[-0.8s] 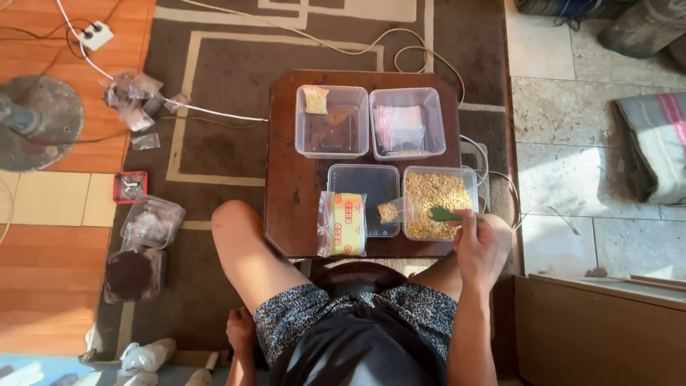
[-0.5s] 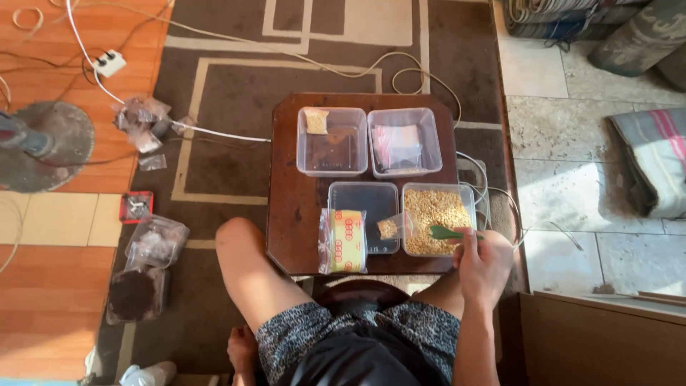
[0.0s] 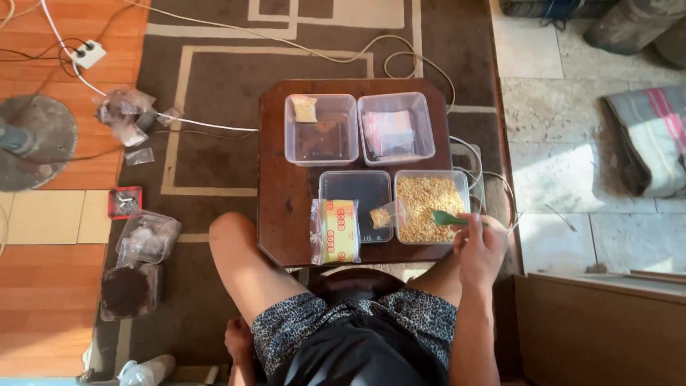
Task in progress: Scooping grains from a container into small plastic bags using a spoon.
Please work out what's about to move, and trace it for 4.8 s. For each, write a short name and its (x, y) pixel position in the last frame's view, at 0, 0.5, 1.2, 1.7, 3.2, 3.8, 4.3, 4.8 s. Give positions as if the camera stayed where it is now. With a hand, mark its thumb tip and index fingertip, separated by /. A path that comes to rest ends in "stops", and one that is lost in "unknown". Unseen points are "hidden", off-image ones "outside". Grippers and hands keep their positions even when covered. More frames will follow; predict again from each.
green plastic spoon: (452, 220) (437, 210) (425, 209) (433, 214) (441, 210) (428, 207) (444, 215) (432, 207)
left hand: (241, 317)/(244, 318) (246, 321)/(246, 324) (247, 319)/(249, 321) (243, 322)/(248, 324) (242, 328)/(239, 327) (257, 325)/(254, 324) (257, 325)/(259, 328) (256, 324)/(259, 327)
right hand: (475, 212)/(455, 218) (458, 207)/(438, 217) (441, 209)/(433, 210) (443, 210)/(441, 212) (464, 206)/(444, 216) (446, 206)/(433, 207) (460, 212)/(453, 213) (426, 207)/(436, 229)

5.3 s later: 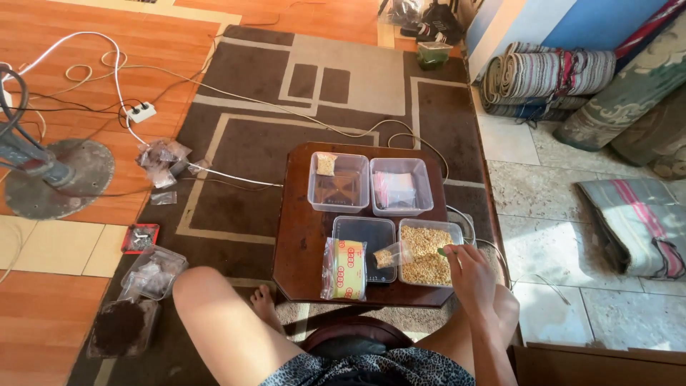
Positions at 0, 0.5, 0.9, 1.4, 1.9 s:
green plastic spoon: (445, 252) (453, 254) (459, 247) (463, 255) (460, 241)
right hand: (444, 248)/(446, 248) (456, 255)/(454, 251) (470, 243)/(457, 242) (482, 250)/(468, 251) (482, 242)/(466, 241)

